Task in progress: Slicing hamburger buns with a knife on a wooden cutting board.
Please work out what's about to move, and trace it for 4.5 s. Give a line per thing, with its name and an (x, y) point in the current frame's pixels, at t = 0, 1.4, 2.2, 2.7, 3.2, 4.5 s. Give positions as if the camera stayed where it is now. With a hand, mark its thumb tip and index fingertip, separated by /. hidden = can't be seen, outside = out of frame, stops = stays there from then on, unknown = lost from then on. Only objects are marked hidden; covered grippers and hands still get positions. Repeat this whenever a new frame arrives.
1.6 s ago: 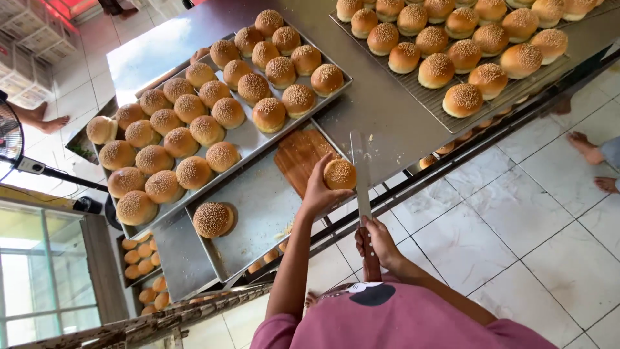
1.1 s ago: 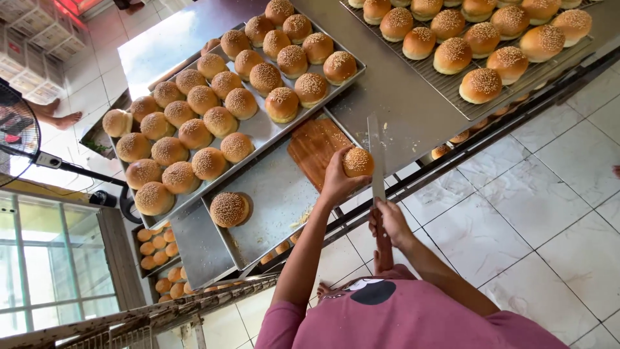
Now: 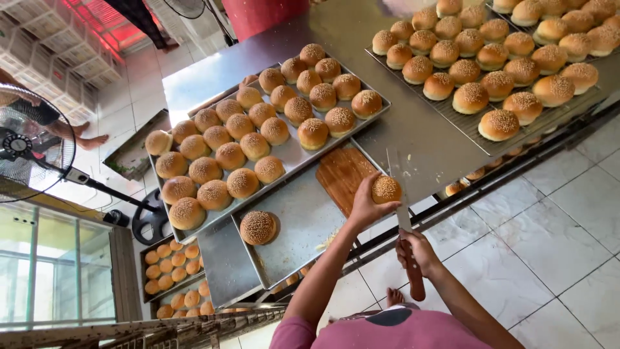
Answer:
long bread knife with wooden handle: (403, 217) (383, 203) (375, 221) (442, 204) (441, 195) (413, 221)
sesame hamburger bun: (386, 190) (387, 185) (385, 185) (383, 188) (330, 156) (294, 142)
sesame hamburger bun: (269, 169) (269, 169) (269, 169) (269, 169) (269, 169) (304, 168)
left hand: (398, 202)/(377, 169) (396, 196)/(379, 170) (392, 195)/(373, 168) (380, 207)/(369, 168) (335, 172)/(316, 146) (317, 178)/(296, 155)
right hand: (402, 227)/(400, 238) (381, 217)/(378, 225) (374, 234)/(371, 236) (428, 220)/(421, 221) (431, 211)/(425, 213) (405, 238)/(402, 241)

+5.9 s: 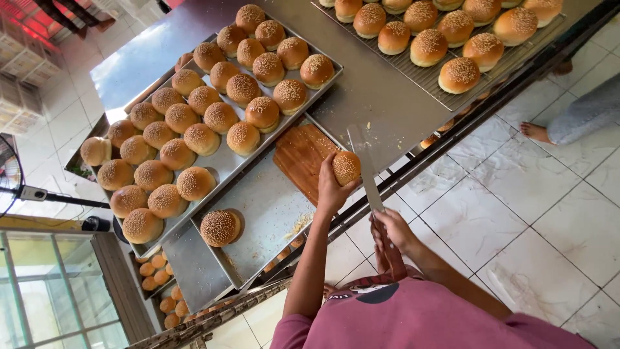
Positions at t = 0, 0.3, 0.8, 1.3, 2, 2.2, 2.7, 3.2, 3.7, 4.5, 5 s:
long bread knife with wooden handle: (373, 196) (366, 177) (357, 182) (356, 194) (348, 192) (350, 200) (347, 202) (393, 165) (396, 164) (397, 164) (394, 170)
sesame hamburger bun: (346, 168) (344, 169) (345, 167) (346, 168) (346, 169) (346, 169) (344, 172) (341, 169) (349, 177) (221, 165) (218, 155)
sesame hamburger bun: (195, 182) (195, 182) (195, 182) (195, 182) (195, 182) (195, 182) (195, 182) (195, 182) (195, 182) (195, 182) (210, 174)
left hand: (360, 179)/(333, 151) (358, 179)/(333, 152) (359, 180)/(335, 152) (355, 178)/(332, 152) (356, 178)/(330, 156) (354, 176)/(328, 156) (362, 185)/(332, 159) (357, 183)/(324, 155) (351, 198)/(350, 154) (242, 174)/(202, 156) (233, 177)/(199, 163)
right hand: (376, 210)/(373, 218) (367, 188)/(364, 199) (358, 183)/(355, 197) (355, 201)/(353, 214) (348, 196)/(347, 212) (347, 207)/(346, 221) (347, 205)/(347, 217) (389, 171)/(386, 183) (396, 170)/(394, 182) (394, 170)/(392, 182) (387, 180)/(384, 187)

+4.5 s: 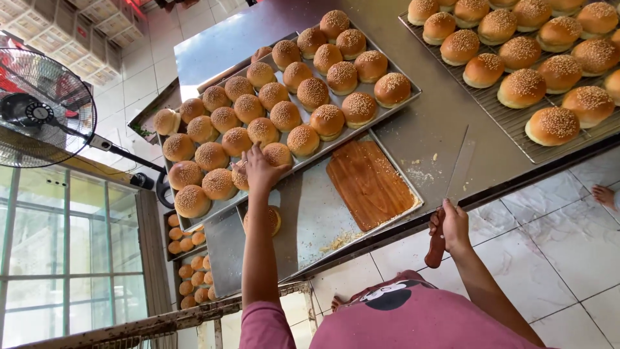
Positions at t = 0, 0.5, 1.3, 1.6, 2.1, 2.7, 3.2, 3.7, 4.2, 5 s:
long bread knife with wooden handle: (450, 194) (446, 200) (411, 198) (408, 212) (406, 214) (399, 220) (395, 218) (390, 215) (457, 188) (443, 192)
sesame hamburger bun: (241, 174) (265, 164) (399, 176) (398, 174) (398, 174) (399, 174) (400, 174) (398, 178) (398, 185) (247, 159)
left hand: (290, 167)/(257, 142) (284, 170)/(256, 149) (406, 187)/(382, 152) (408, 187)/(385, 154) (410, 188)/(382, 152) (407, 187)/(386, 152) (408, 187)/(388, 154) (405, 190)/(384, 159) (382, 216)/(382, 161) (266, 169)/(233, 151)
right hand: (446, 199)/(440, 211) (436, 208)/(431, 214) (411, 207)/(401, 214) (409, 223)/(400, 234) (407, 222)/(398, 235) (401, 227)/(394, 240) (396, 222)/(391, 237) (391, 223)/(386, 233) (451, 199)/(439, 207) (441, 203)/(431, 212)

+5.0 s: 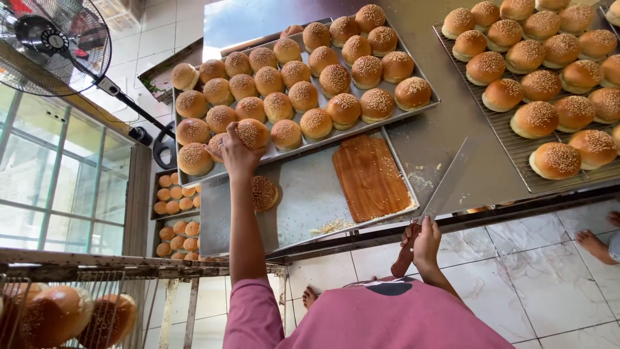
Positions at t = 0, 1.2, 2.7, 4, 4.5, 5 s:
long bread knife with wooden handle: (433, 206) (414, 221) (404, 214) (391, 201) (387, 211) (389, 215)
sesame hamburger bun: (219, 146) (349, 182) (396, 184) (403, 183) (399, 189) (402, 189)
left hand: (268, 148)/(239, 122) (355, 198)/(340, 165) (402, 186)/(390, 164) (407, 186)/(397, 161) (408, 193)/(392, 165) (411, 196)/(393, 169)
right hand: (429, 216)/(417, 222) (402, 241)/(397, 245) (401, 219)/(397, 230) (387, 204)/(380, 217) (384, 216)/(378, 227) (387, 223)/(380, 229)

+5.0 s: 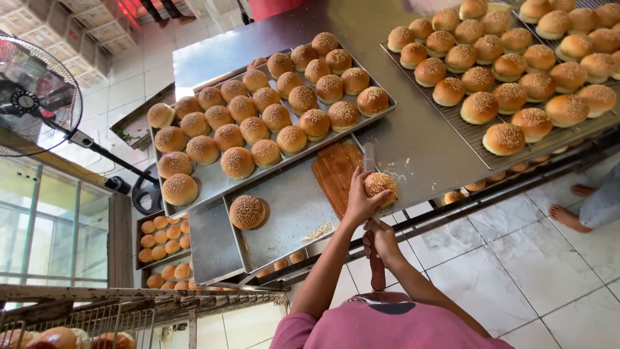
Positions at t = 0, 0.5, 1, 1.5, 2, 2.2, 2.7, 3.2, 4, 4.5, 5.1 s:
long bread knife with wooden handle: (373, 215) (456, 202) (439, 198) (415, 199) (417, 188) (411, 197) (394, 204) (391, 201) (380, 215) (374, 215) (365, 201)
sesame hamburger bun: (380, 188) (384, 179) (276, 183) (210, 162) stops
sesame hamburger bun: (179, 189) (179, 189) (179, 189) (179, 189) (177, 179) (206, 171) (372, 181) (375, 183) (373, 177) stops
left hand: (389, 193)/(368, 171) (371, 198)/(367, 149) (282, 196)/(268, 171) (231, 188)/(191, 161) (198, 191)/(173, 174) (231, 179)/(197, 166) (388, 200)/(360, 170) (387, 190)/(371, 168) (383, 180)/(370, 160) (383, 182)/(371, 163) (381, 182)/(368, 166)
right hand: (372, 223)/(367, 230) (449, 207)/(438, 213) (435, 202)/(424, 208) (411, 206)/(401, 211) (405, 206)/(400, 210) (404, 210)/(398, 215) (397, 221)/(390, 223) (388, 208)/(384, 215) (378, 226)/(372, 237) (372, 223)/(366, 234) (361, 208)/(358, 218)

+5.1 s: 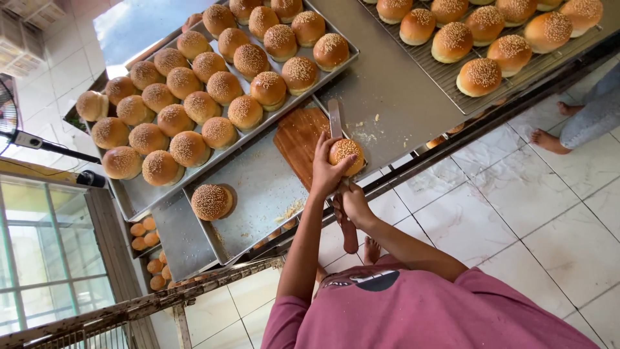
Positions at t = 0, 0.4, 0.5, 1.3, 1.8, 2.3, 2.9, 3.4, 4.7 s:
long bread knife with wooden handle: (343, 177) (341, 183) (340, 180) (403, 173) (384, 163) (373, 174) (365, 178) (362, 174) (359, 168)
sesame hamburger bun: (346, 156) (347, 155) (347, 157) (353, 161) (128, 190) (131, 180) stops
sesame hamburger bun: (122, 162) (122, 162) (122, 162) (122, 162) (122, 162) (122, 162) (121, 150) (329, 147) (346, 145)
left hand: (356, 157)/(341, 139) (357, 157)/(340, 139) (357, 157)/(339, 139) (350, 178)/(350, 138) (160, 182)/(114, 190) (143, 167)/(106, 149) (156, 159)/(109, 143) (351, 158)/(317, 132) (342, 133)/(344, 129)
right hand: (340, 186)/(338, 196) (339, 189)/(338, 202) (337, 187)/(336, 197) (401, 179)/(392, 188) (382, 171)/(375, 180) (371, 180)/(362, 188) (363, 187)/(354, 195) (363, 189)/(357, 199) (358, 178)/(351, 191)

